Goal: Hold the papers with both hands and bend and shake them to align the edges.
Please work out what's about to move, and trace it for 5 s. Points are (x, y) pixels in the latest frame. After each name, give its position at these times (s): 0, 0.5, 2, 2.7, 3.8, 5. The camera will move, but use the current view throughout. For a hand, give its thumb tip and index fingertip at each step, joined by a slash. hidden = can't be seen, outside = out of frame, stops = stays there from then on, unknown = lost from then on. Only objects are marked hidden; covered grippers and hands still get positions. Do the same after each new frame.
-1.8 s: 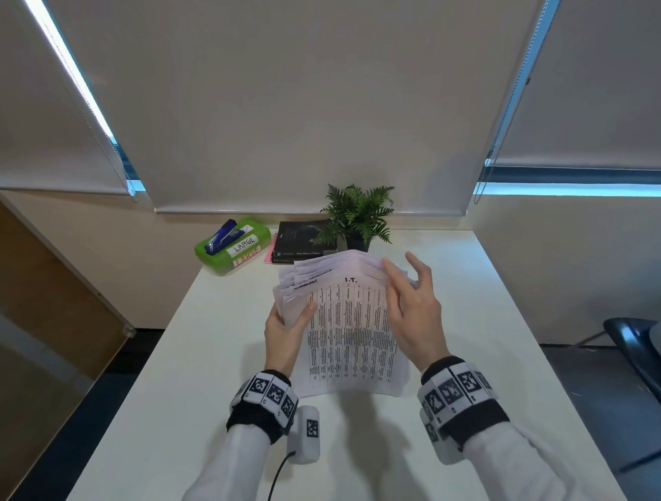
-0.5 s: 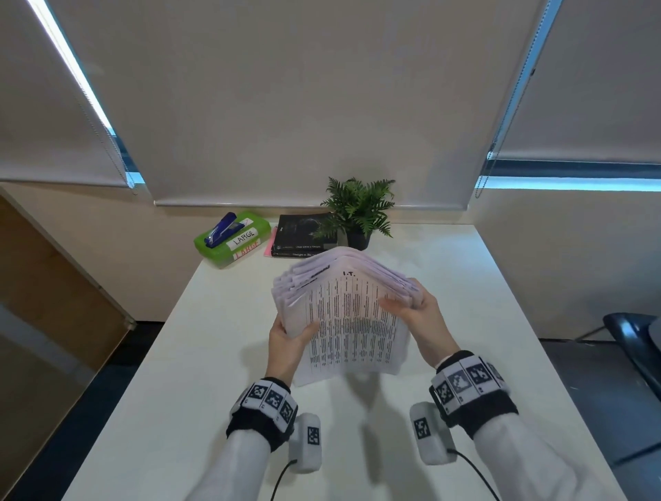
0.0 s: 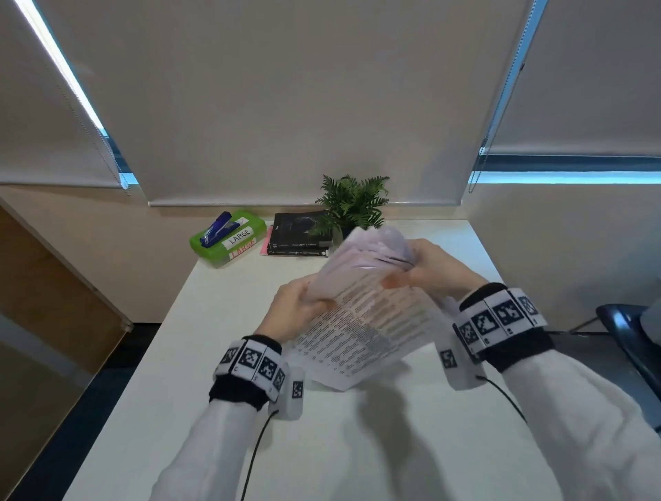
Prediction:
stack of printed white papers: (367, 315) (372, 365) (356, 343) (356, 346) (361, 345) (365, 340)
left hand: (336, 303)/(334, 286) (310, 340)/(310, 330) (289, 297)/(288, 310) (298, 300)/(295, 308) (298, 300)/(295, 310) (321, 320)/(317, 306)
right hand: (383, 285)/(375, 268) (419, 341)/(414, 336) (416, 320)/(413, 296) (412, 335)/(402, 303) (424, 323)/(426, 329) (423, 318)/(416, 311)

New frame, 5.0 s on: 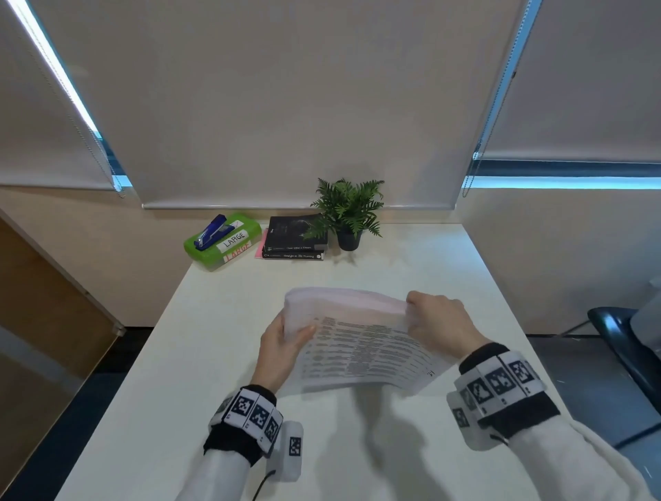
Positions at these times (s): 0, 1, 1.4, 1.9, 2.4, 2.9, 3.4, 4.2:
stack of printed white papers: (359, 344) (354, 381) (352, 331) (351, 330) (347, 330) (348, 328) (345, 328) (352, 326)
left hand: (315, 323)/(312, 309) (322, 342)/(311, 332) (323, 316)/(319, 309) (303, 291)/(295, 287) (289, 275)/(294, 294) (307, 270)/(303, 280) (296, 269)/(295, 282) (318, 297)/(297, 295)
right hand: (417, 322)/(410, 315) (385, 362)/(377, 358) (376, 325)/(376, 310) (394, 307)/(424, 261) (399, 306)/(394, 269) (395, 300)/(401, 258) (391, 302)/(394, 261) (384, 304)/(393, 287)

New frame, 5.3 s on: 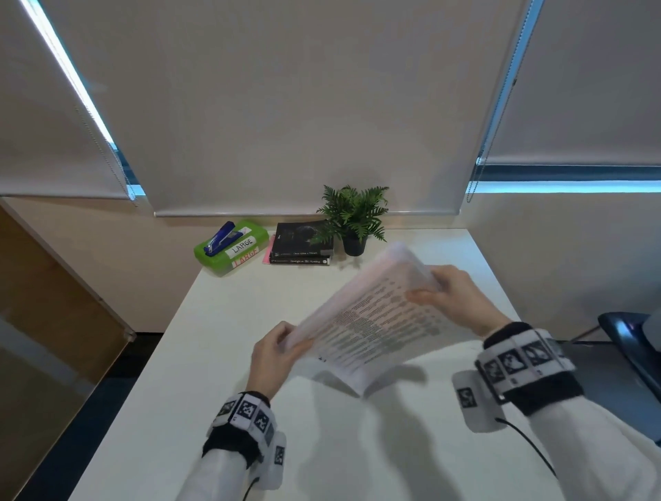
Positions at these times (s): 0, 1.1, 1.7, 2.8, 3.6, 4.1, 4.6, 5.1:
stack of printed white papers: (377, 323) (359, 355) (354, 359) (352, 358) (353, 360) (352, 357) (373, 351) (386, 360)
left hand: (314, 338)/(301, 342) (312, 341)/(300, 330) (291, 319)/(294, 323) (295, 313)/(294, 324) (295, 314)/(293, 327) (312, 345)/(304, 334) (340, 340)/(339, 330) (324, 319)/(318, 310)
right hand: (407, 295)/(403, 289) (404, 347)/(412, 325) (411, 340)/(407, 322) (404, 330)/(403, 331) (400, 340)/(409, 339) (405, 332)/(407, 331) (383, 330)/(380, 309) (418, 337)/(411, 329)

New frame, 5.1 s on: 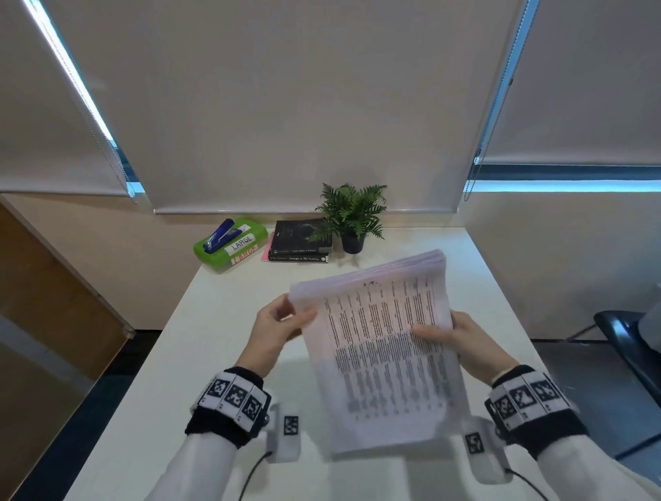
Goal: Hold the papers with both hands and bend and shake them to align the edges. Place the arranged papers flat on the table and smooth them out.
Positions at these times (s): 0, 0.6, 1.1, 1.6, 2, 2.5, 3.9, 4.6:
stack of printed white papers: (382, 353) (357, 335) (364, 334) (361, 332) (362, 332) (361, 336) (364, 375) (360, 378)
left hand: (321, 313)/(315, 305) (333, 330)/(323, 317) (340, 343)/(325, 332) (324, 295)/(314, 294) (324, 292)/(312, 292) (335, 335)/(327, 341) (327, 347)/(303, 323) (347, 335)/(339, 308)
right hand: (414, 332)/(407, 324) (382, 331)/(377, 321) (395, 316)/(422, 278) (403, 308)/(391, 277) (401, 304)/(427, 263) (384, 335)/(383, 333) (396, 334)/(413, 328) (362, 339)/(373, 311)

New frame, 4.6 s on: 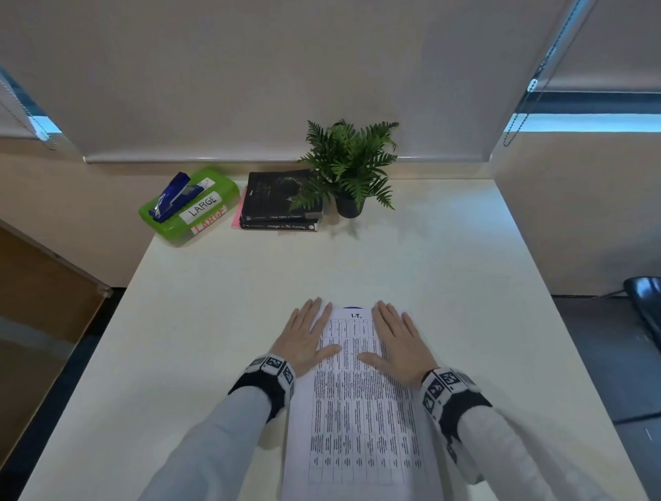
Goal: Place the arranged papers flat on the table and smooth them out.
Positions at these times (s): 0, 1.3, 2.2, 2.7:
left hand: (341, 346)/(331, 303) (348, 398)/(323, 360) (348, 466)/(338, 427) (326, 496)/(322, 432)
right hand: (360, 354)/(375, 306) (359, 398)/(401, 343) (354, 479)/(363, 445) (393, 492)/(394, 443)

